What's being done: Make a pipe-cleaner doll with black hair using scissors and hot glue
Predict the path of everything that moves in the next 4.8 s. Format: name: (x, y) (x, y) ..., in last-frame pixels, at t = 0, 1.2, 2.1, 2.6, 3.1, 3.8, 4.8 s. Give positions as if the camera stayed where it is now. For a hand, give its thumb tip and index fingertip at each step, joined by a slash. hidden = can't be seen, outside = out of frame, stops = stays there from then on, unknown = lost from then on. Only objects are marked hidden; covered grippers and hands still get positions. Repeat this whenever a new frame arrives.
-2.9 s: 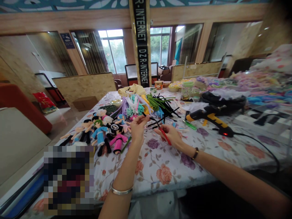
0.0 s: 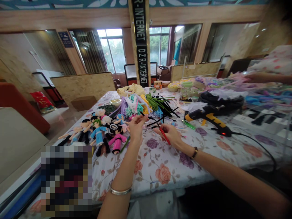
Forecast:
red-handled scissors: (163, 133) (163, 134) (163, 134) (164, 132) (162, 129) (161, 132) (159, 141)
short black pipe cleaner: (143, 114) (143, 114) (143, 115) (143, 114) (141, 116) (142, 117) (154, 121)
left hand: (149, 116)/(144, 116) (148, 115)/(144, 116) (149, 116)/(145, 116) (148, 115)/(144, 116) (143, 116)/(139, 119) (144, 116)/(140, 120) (155, 119)/(153, 118)
right hand: (154, 130)/(162, 134) (154, 129)/(162, 134) (154, 130)/(161, 135) (156, 126)/(162, 131) (162, 131)/(162, 131) (155, 132)/(160, 134) (157, 125)/(156, 129)

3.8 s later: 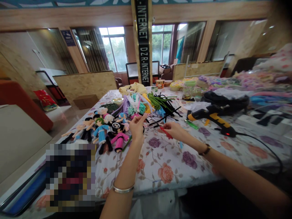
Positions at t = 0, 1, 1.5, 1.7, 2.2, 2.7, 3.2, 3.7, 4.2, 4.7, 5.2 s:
red-handled scissors: (164, 131) (162, 140) (162, 140) (162, 140) (162, 140) (162, 140) (162, 140) (162, 140) (169, 124) (170, 119) (175, 116)
short black pipe cleaner: (145, 116) (157, 120) (157, 117) (156, 117) (157, 120) (156, 120) (156, 120) (154, 119) (157, 121) (161, 125) (164, 122)
left hand: (147, 114)/(143, 118) (158, 118)/(156, 117) (160, 119)/(157, 116) (160, 120)/(158, 117) (159, 119)/(156, 117) (156, 117)/(156, 117) (156, 118)/(155, 117) (154, 116)/(154, 117) (158, 117)/(155, 117) (164, 122)/(159, 120) (166, 125)/(165, 125)
right hand: (158, 131)/(163, 134) (160, 124)/(158, 128) (159, 125)/(159, 128) (159, 125)/(159, 127) (159, 126)/(159, 129) (160, 126)/(159, 129) (160, 126)/(161, 130) (163, 141)/(167, 142) (163, 122)/(166, 125) (163, 119)/(167, 116) (166, 116)/(174, 112)

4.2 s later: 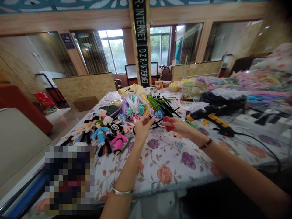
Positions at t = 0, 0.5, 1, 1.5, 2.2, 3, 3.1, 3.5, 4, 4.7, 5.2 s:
red-handled scissors: (167, 125) (168, 121) (172, 117) (171, 119) (168, 125) stops
short black pipe cleaner: (156, 122) (159, 127) (162, 123) (155, 116) stops
left hand: (156, 118)/(153, 119) (162, 123)/(157, 121) (164, 126)/(163, 126) (157, 120)/(156, 121) (155, 120)/(154, 118) stops
right hand: (161, 123)/(165, 126) (161, 120)/(165, 117) (164, 117)/(171, 113) (167, 113)/(172, 124) (164, 120)/(170, 130) stops

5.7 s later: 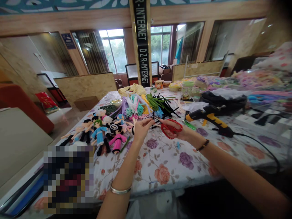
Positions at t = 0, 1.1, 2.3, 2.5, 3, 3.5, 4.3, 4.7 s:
red-handled scissors: (165, 125) (164, 127) (166, 129) (163, 133) stops
short black pipe cleaner: (153, 116) (153, 116) (152, 117) (152, 118) (159, 121) (160, 121) (158, 121) (157, 122)
left hand: (155, 121)/(154, 119) (154, 121)/(153, 118) (153, 121)/(152, 118) (153, 122)/(153, 118) (159, 125)/(159, 122) (158, 125)/(158, 122) (158, 125)/(159, 125) (158, 126)/(158, 127)
right hand: (161, 120)/(168, 130) (159, 120)/(166, 131) (159, 129)/(168, 130) (162, 134)/(167, 134) (159, 122)/(161, 124) (163, 118)/(161, 121) (161, 122)/(161, 123) (162, 125)/(162, 126)

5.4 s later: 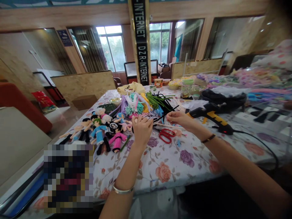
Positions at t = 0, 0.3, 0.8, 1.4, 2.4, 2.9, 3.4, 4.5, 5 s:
red-handled scissors: (162, 133) (162, 133) (163, 124) stops
short black pipe cleaner: (156, 120) (154, 120) (150, 116) (150, 116) (152, 116) (151, 115) (152, 115) (152, 117) (152, 117)
left hand: (152, 120)/(153, 122) (152, 120)/(153, 122) (149, 118)/(150, 119) (150, 118)/(152, 117) (152, 117)/(153, 115) (151, 118)/(153, 116) (151, 118)/(153, 116) stops
right hand: (165, 117)/(168, 121) (163, 135)/(165, 133) (161, 123)/(163, 125) (160, 120)/(162, 132) (163, 119)/(163, 131) (163, 119)/(163, 132) (164, 119)/(164, 132) stops

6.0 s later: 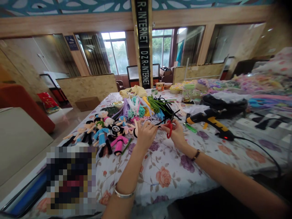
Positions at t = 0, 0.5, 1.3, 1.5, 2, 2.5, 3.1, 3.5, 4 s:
red-handled scissors: (170, 127) (171, 126) (171, 126) (171, 126) (169, 128) (167, 129) (167, 129) (162, 131) (150, 134)
short black pipe cleaner: (159, 125) (158, 125) (156, 125) (157, 125) (156, 125) (153, 123) (154, 123) (150, 118) (146, 117)
left hand: (158, 128)/(159, 127) (153, 126)/(155, 126) (151, 124)/(153, 122) (153, 123)/(154, 124) (155, 122)/(155, 126) (155, 122)/(155, 125) (154, 122)/(154, 122) (155, 121)/(153, 121) (149, 120)/(148, 119)
right hand: (162, 127)/(169, 124) (163, 124)/(171, 124) (163, 125)/(172, 124) (163, 125)/(173, 123) (161, 127)/(169, 125) (160, 127)/(166, 126) (159, 128)/(166, 127) (160, 127)/(158, 134) (156, 132)/(155, 133)

